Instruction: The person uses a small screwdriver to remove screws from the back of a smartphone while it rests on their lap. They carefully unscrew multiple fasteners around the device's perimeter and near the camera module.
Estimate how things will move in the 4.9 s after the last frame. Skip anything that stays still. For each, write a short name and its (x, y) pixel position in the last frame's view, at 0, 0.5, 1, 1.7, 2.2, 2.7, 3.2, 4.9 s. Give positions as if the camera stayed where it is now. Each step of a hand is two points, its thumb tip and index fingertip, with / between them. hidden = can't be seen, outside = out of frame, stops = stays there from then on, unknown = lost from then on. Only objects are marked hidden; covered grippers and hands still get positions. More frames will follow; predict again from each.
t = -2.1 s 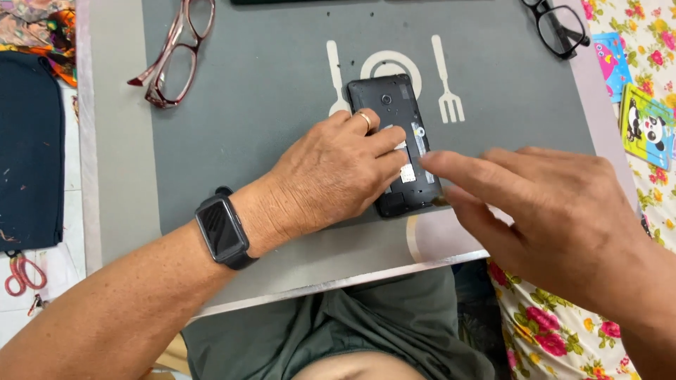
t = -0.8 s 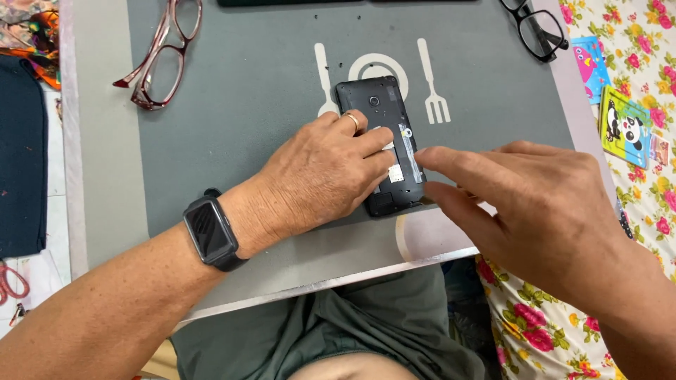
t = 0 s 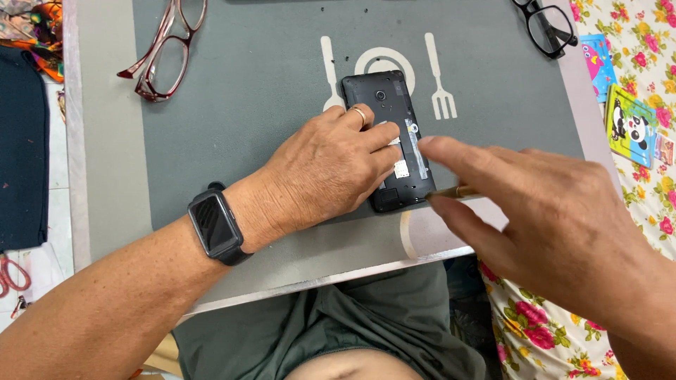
small brass screwdriver: (469, 190) (472, 190) (477, 191) (476, 42) (458, 28) (457, 27) (465, 20) (433, 34)
left hand: (391, 157)/(370, 164) (390, 151)/(367, 167) (391, 155)/(372, 163) (358, 78)/(363, 61) (375, 49)/(378, 67) (365, 46)/(371, 37) (355, 43)/(330, 53) unknown
right hand: (439, 195)/(429, 154) (459, 188)/(437, 148) (465, 185)/(443, 155) (468, 34)/outside (442, 23)/outside (444, 19)/(460, 18) (458, 11)/(477, 15) (461, 28)/(453, 29)

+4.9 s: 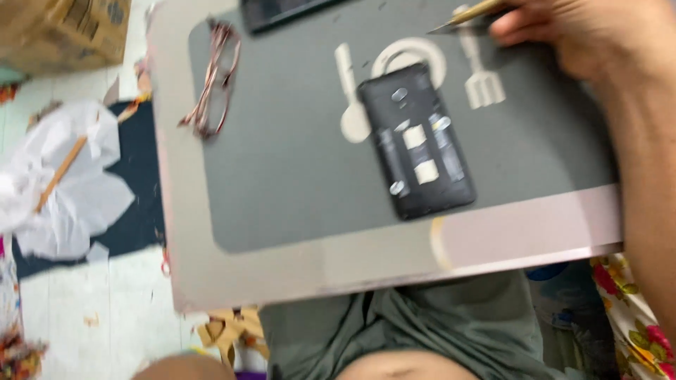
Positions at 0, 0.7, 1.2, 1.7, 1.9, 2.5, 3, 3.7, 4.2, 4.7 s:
small brass screwdriver: (484, 8) (519, 21) (551, 32) (536, 30) (521, 14) (498, 11) (486, 14) (452, 44) (421, 36) (420, 35)

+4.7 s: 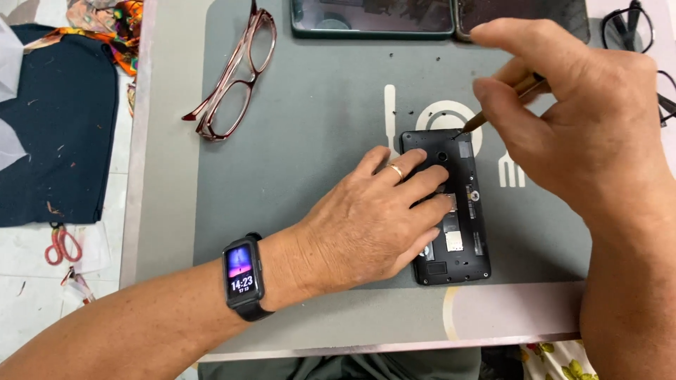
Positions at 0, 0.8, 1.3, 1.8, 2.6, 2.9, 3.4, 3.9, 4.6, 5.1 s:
small brass screwdriver: (505, 99) (482, 111) (491, 109) (503, 105) (515, 97) (509, 105) (516, 105) (506, 100) (509, 104) (511, 108)
left hand: (435, 228)/(442, 202) (419, 208)/(437, 201) (388, 186)/(429, 199) (393, 191)/(429, 202) (399, 192)/(429, 201) (404, 194)/(429, 202) (402, 194)/(428, 204) stops
right hand: (493, 78)/(481, 41) (512, 89)/(521, 105) unknown

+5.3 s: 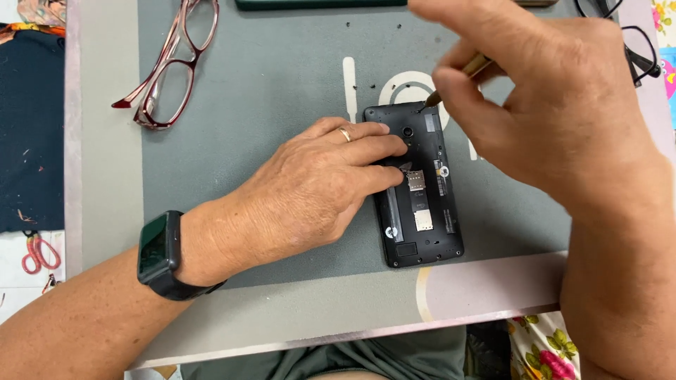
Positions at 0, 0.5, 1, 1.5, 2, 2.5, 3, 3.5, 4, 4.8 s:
left hand: (362, 175)/(396, 179) (364, 176)/(395, 180) (364, 186)/(401, 183) (363, 186)/(411, 182) (364, 178)/(401, 183) stops
right hand: (459, 62)/(421, 10) (466, 57)/(420, 9) (460, 60)/(428, 11) (461, 49)/(445, 14) (471, 75)/(420, 25) (459, 57)/(426, 17) (465, 64)/(464, 59) (444, 52)/(440, 21) (473, 72)/(424, 13) (441, 46)/(445, 23)

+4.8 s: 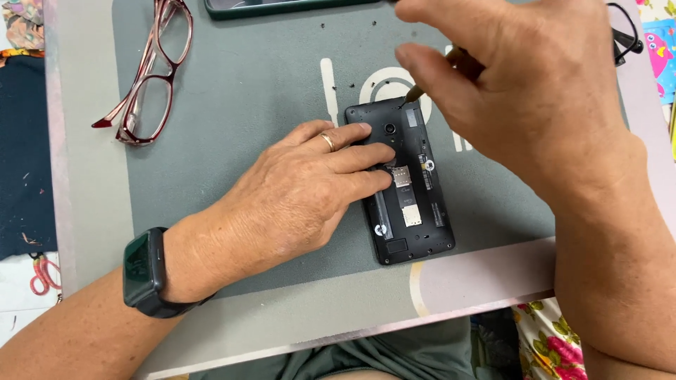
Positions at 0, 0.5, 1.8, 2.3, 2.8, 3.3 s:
right hand: (409, 41)/(410, 18) (418, 51)/(401, 14) (439, 63)/(390, 3) (439, 49)/outside (433, 53)/(390, 6) (436, 54)/(393, 14)

